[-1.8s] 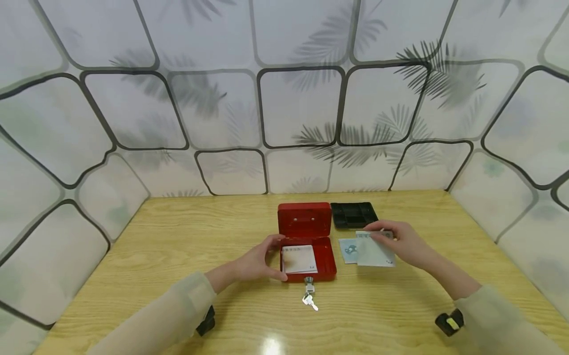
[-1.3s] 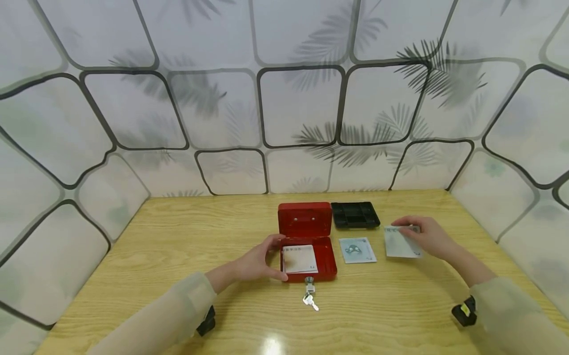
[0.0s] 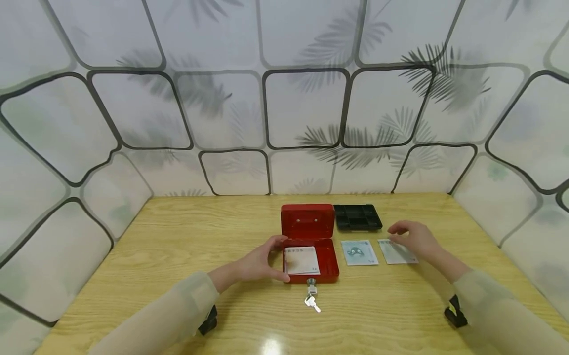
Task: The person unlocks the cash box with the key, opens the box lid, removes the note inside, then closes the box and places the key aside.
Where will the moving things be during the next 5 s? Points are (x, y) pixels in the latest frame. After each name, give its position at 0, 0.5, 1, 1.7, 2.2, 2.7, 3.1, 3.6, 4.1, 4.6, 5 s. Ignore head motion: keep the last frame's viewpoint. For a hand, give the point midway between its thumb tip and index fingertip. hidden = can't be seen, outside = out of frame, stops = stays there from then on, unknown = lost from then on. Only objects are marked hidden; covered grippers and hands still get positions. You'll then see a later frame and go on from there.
white and brown banknote: (301, 260) (301, 260) (301, 260) (301, 262) (302, 262) (302, 262) (305, 263) (306, 261) (306, 261) (317, 248) (348, 240)
right hand: (387, 235) (353, 240) (309, 252) (301, 256) (301, 257) (301, 257) (300, 256) (301, 253) (301, 252) (312, 235) (343, 227)

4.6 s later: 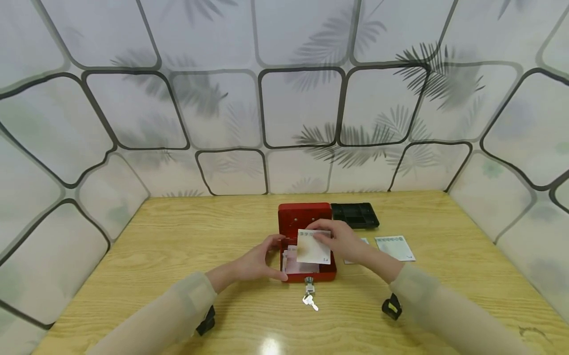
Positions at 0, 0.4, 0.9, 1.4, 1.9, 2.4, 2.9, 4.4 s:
white and brown banknote: (314, 247) (345, 238) (397, 231) (424, 235) (433, 242) (428, 245) stops
right hand: (310, 234) (340, 225) (391, 216) (415, 220) (422, 227) (417, 234) (416, 229) (301, 251)

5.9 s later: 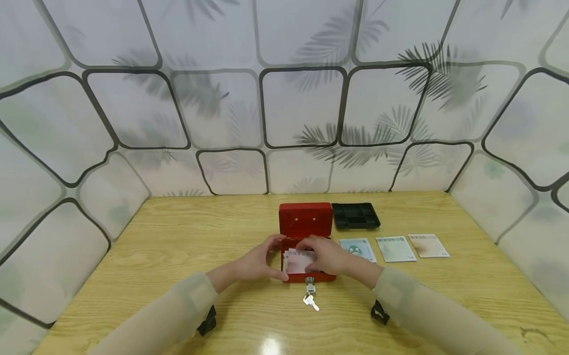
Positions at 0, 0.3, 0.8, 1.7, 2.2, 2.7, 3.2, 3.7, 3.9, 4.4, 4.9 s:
pink banknote: (303, 261) (303, 260) (304, 260) (311, 253) (335, 246) (362, 253) (367, 275) (363, 281) (362, 283) stops
right hand: (300, 259) (301, 258) (299, 254) (306, 239) (331, 229) (355, 236) (358, 257) (352, 269) (352, 272) (352, 268) (325, 251)

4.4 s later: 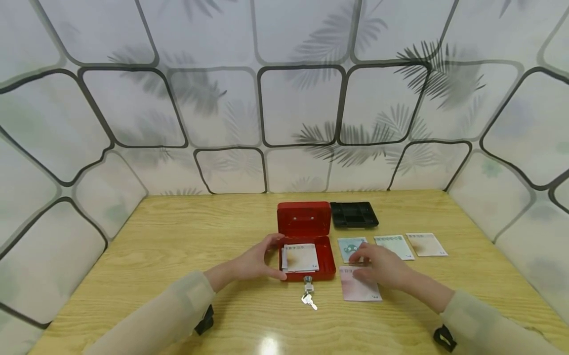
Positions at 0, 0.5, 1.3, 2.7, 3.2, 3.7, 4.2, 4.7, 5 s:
white and brown banknote: (301, 256) (301, 256) (301, 258) (306, 260) (308, 257) (310, 252) (321, 244) (370, 247) (397, 251)
right hand: (350, 267) (323, 250) (297, 254) (299, 257) (301, 249) (303, 243) (315, 233) (358, 233) (382, 236)

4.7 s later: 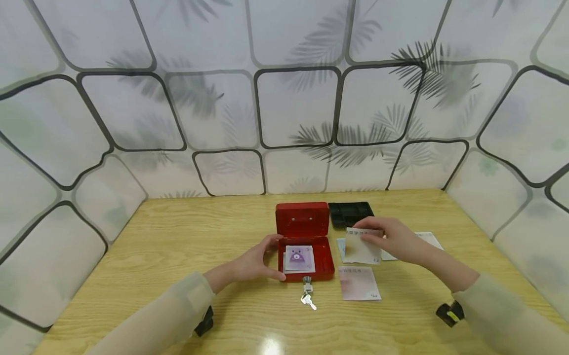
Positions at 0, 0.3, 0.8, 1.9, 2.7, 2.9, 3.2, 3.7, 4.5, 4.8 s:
white and brown banknote: (363, 246) (390, 249) (400, 265) (404, 280) stops
right hand: (356, 233) (380, 235) (390, 249) (392, 268) (341, 243) (321, 243) (302, 249) (296, 253) stops

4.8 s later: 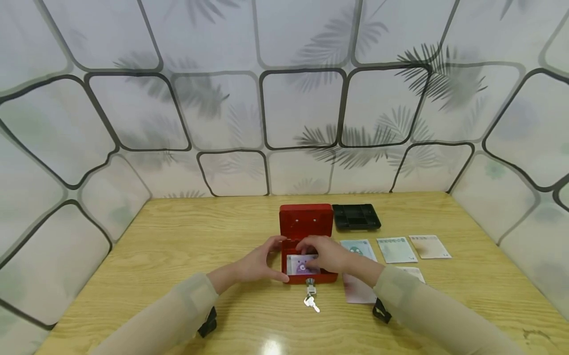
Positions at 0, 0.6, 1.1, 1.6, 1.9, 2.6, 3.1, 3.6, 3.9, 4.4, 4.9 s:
purple cartoon banknote: (304, 264) (307, 263) (306, 262) (316, 249) (341, 247) (415, 259) (445, 268) (450, 277) (449, 279) stops
right hand: (300, 258) (299, 256) (299, 254) (311, 237) (335, 235) (405, 244) (434, 253) (436, 265) (436, 269) (430, 259) (372, 242)

